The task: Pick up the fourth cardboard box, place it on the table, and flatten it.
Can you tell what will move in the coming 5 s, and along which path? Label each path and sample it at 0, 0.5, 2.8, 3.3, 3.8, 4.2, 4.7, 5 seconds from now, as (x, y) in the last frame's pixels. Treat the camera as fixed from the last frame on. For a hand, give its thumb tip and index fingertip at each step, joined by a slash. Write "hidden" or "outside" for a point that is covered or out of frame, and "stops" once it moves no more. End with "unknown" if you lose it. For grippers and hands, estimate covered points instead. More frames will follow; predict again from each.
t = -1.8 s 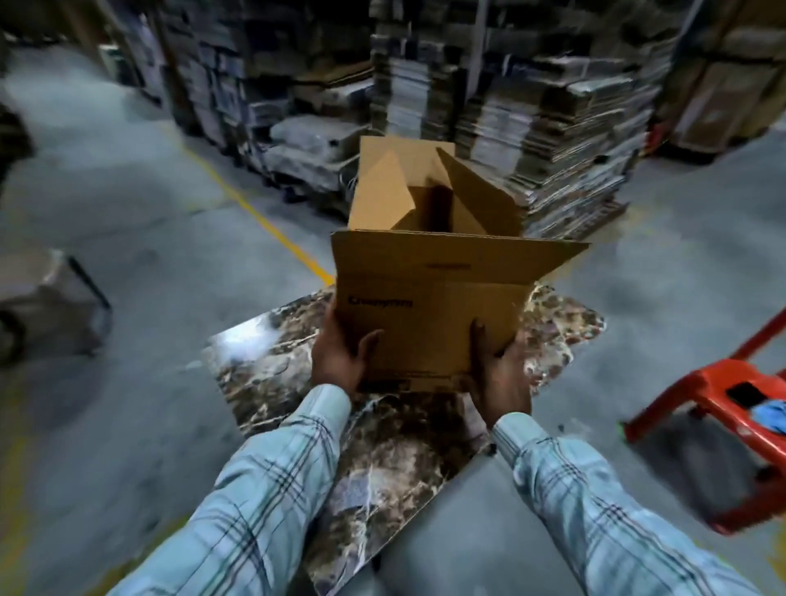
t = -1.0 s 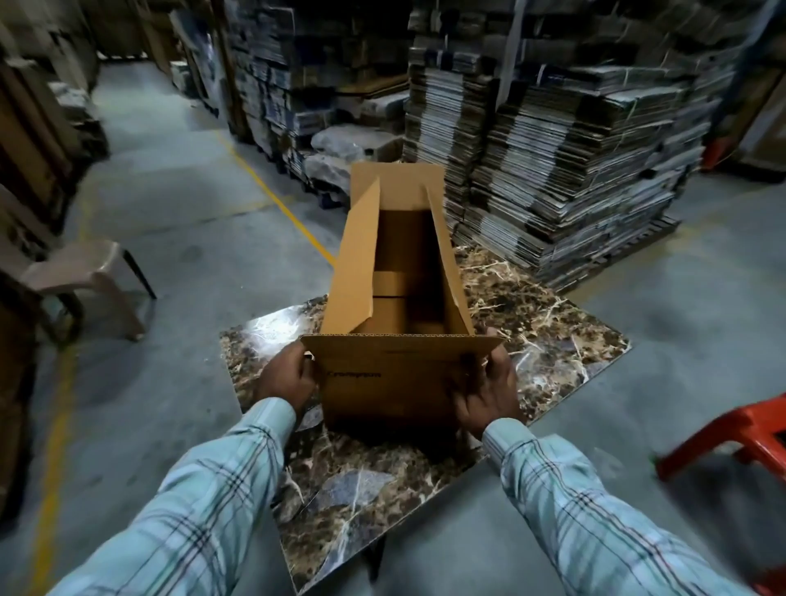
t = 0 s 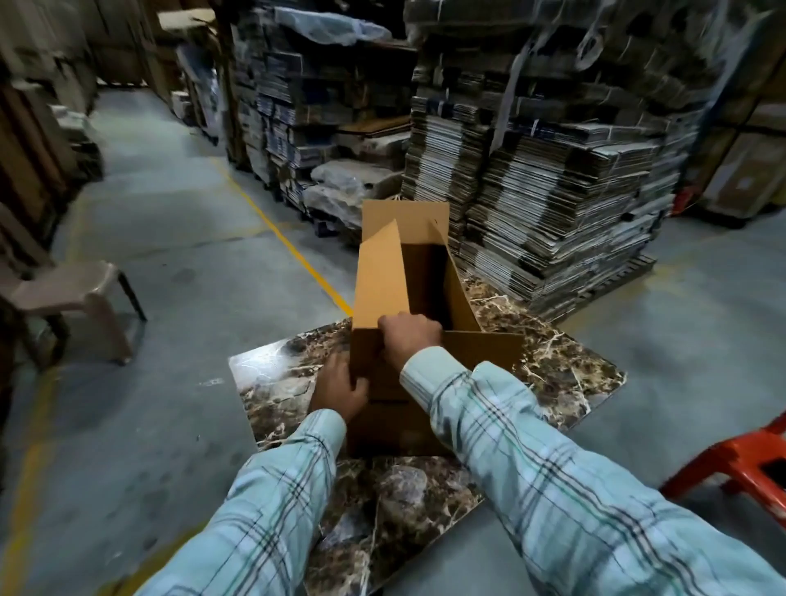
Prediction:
brown Crompton cardboard box: (411, 329) (416, 322) (437, 351) stops
left hand: (362, 377)/(354, 366) (370, 389)/(342, 373) (426, 376)/(427, 357) (425, 387)/(428, 358) (425, 383)/(428, 357) (410, 380)/(411, 355) (412, 367)/(409, 352) (410, 366)/(408, 353)
right hand: (391, 337)/(386, 325) (399, 325)/(396, 306) (509, 541)/(513, 548) unknown

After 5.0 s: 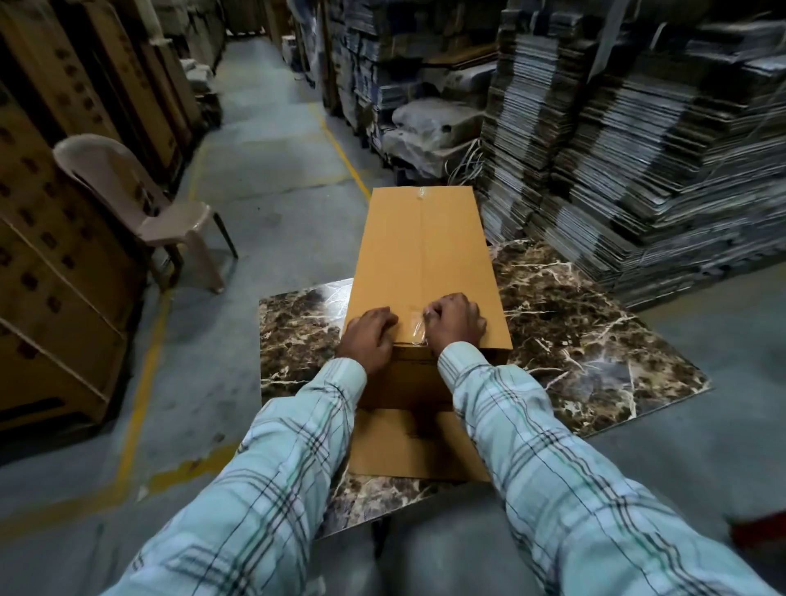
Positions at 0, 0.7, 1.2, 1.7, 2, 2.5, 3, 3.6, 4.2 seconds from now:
brown Crompton cardboard box: (424, 313) (415, 318) (413, 319) (416, 318) (411, 312) (439, 306) (439, 311) (455, 301) (459, 297)
left hand: (389, 332)/(393, 317) (389, 325)/(397, 316) (392, 323)/(396, 316) (387, 320)/(344, 298) (423, 338)/(369, 316) (423, 359)/(428, 357) (419, 330)/(429, 279) (404, 318)/(398, 266) (362, 283)/(339, 277)
right hand: (432, 308)/(429, 310) (439, 330)/(439, 332) (443, 340)/(439, 344) (477, 309)/(476, 294) (471, 304)/(477, 297) (419, 318)/(454, 299) (485, 367)/(479, 313) (422, 327)/(438, 291) (434, 309)/(449, 293)

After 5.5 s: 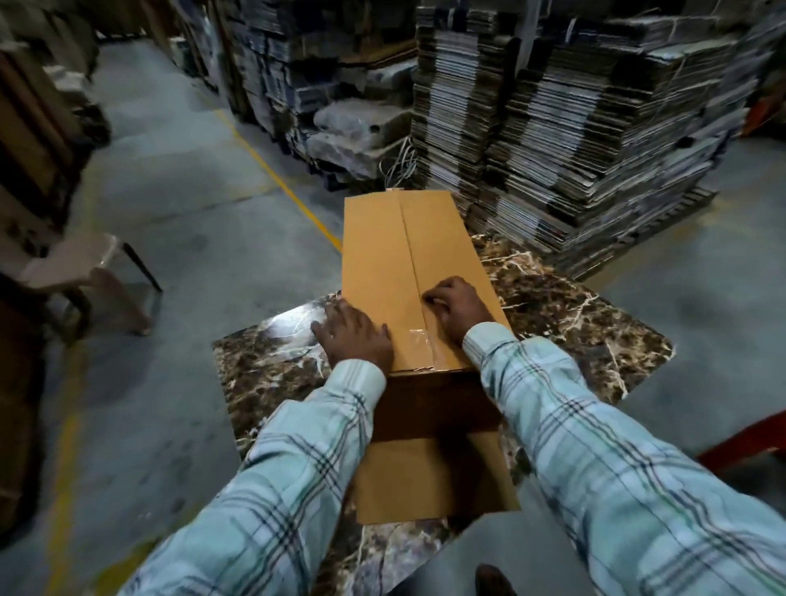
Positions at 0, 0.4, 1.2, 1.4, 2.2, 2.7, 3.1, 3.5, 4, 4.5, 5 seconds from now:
left hand: (380, 324)/(354, 306) (382, 325)/(369, 303) (399, 328)/(403, 311) (399, 328)/(403, 311) (403, 329)/(401, 309) (421, 346)/(408, 288) (390, 322)/(404, 299) (344, 291)/(349, 283) (326, 294)/(330, 287) (344, 294)/(350, 280) (333, 272)/(345, 279)
right hand: (436, 308)/(426, 301) (429, 337)/(428, 331) (441, 350)/(437, 345) (445, 357)/(441, 350) (482, 335)/(469, 340) (456, 336)/(439, 323) (422, 322)/(427, 312) (506, 284)/(492, 274) (558, 275)/(544, 258) (420, 306)/(397, 268) (376, 274)/(396, 265)

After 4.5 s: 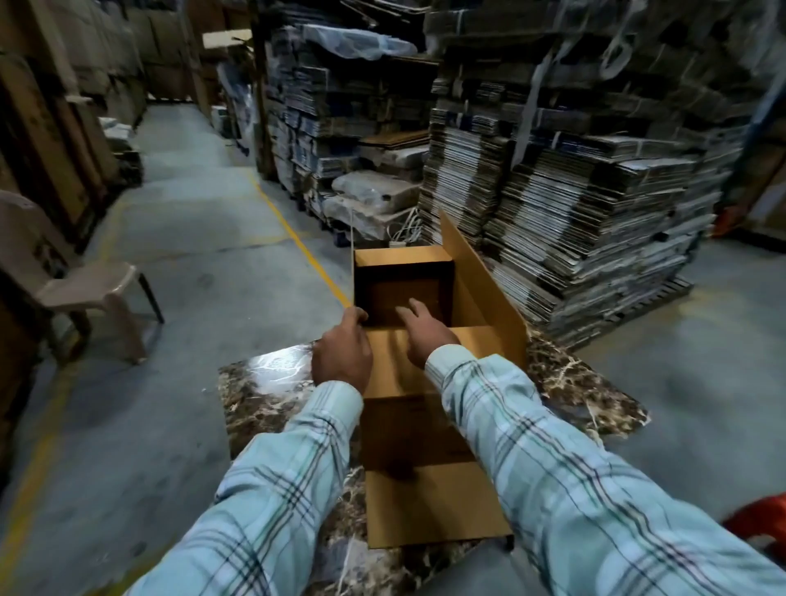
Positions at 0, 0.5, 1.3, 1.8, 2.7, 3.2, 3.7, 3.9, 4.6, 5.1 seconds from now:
brown Crompton cardboard box: (424, 369) (428, 364) (464, 326) (483, 312) (509, 350) (503, 325) (508, 325) (511, 328) (504, 320) (498, 343)
left hand: (358, 324)/(364, 313) (353, 303)/(360, 311) (480, 312)/(492, 288) (437, 289)/(435, 276) (491, 333)/(504, 313) (468, 251)/(425, 212) (457, 240)/(417, 222) (458, 243)/(420, 213) (369, 329)/(358, 318) (421, 357)/(406, 344)
right hand: (419, 345)/(401, 310) (386, 310)/(402, 305) (551, 341)/(547, 338) (548, 319)/(551, 278) (529, 321)/(545, 317) (551, 246)/(577, 246) (531, 235)/(557, 210) (468, 247)/(479, 184) (485, 244)/(502, 215) (537, 281)/(550, 252)

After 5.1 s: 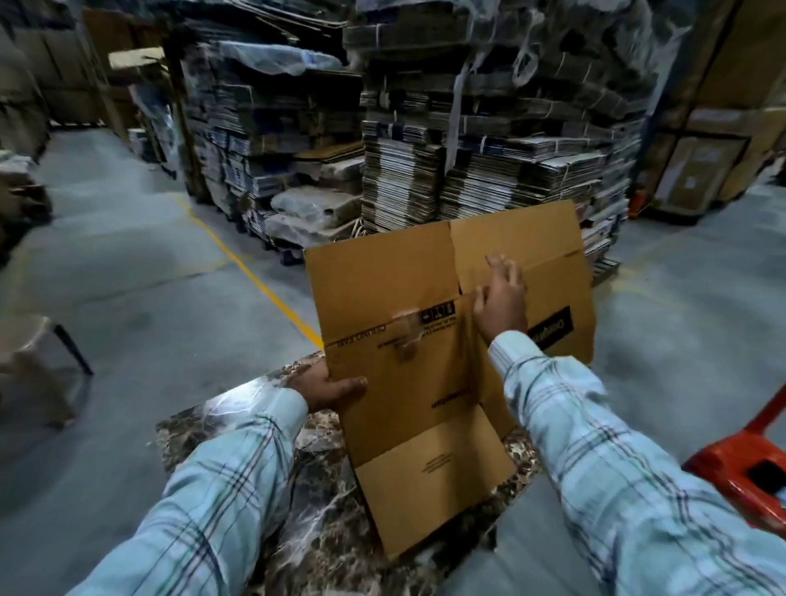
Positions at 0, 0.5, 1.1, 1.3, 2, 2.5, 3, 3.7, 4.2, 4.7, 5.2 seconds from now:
brown Crompton cardboard box: (448, 356) (461, 343) (430, 390) (431, 413) (498, 456) outside hidden hidden hidden hidden hidden
left hand: (372, 384)/(358, 371) (425, 396)/(415, 391) (402, 471)/(352, 426) (410, 517)/(367, 465) (498, 538)/(510, 485) outside unknown
right hand: (478, 290)/(486, 259) (408, 444)/(439, 396) (457, 477)/(426, 424) (455, 516)/(426, 464) outside/(523, 544) outside unknown

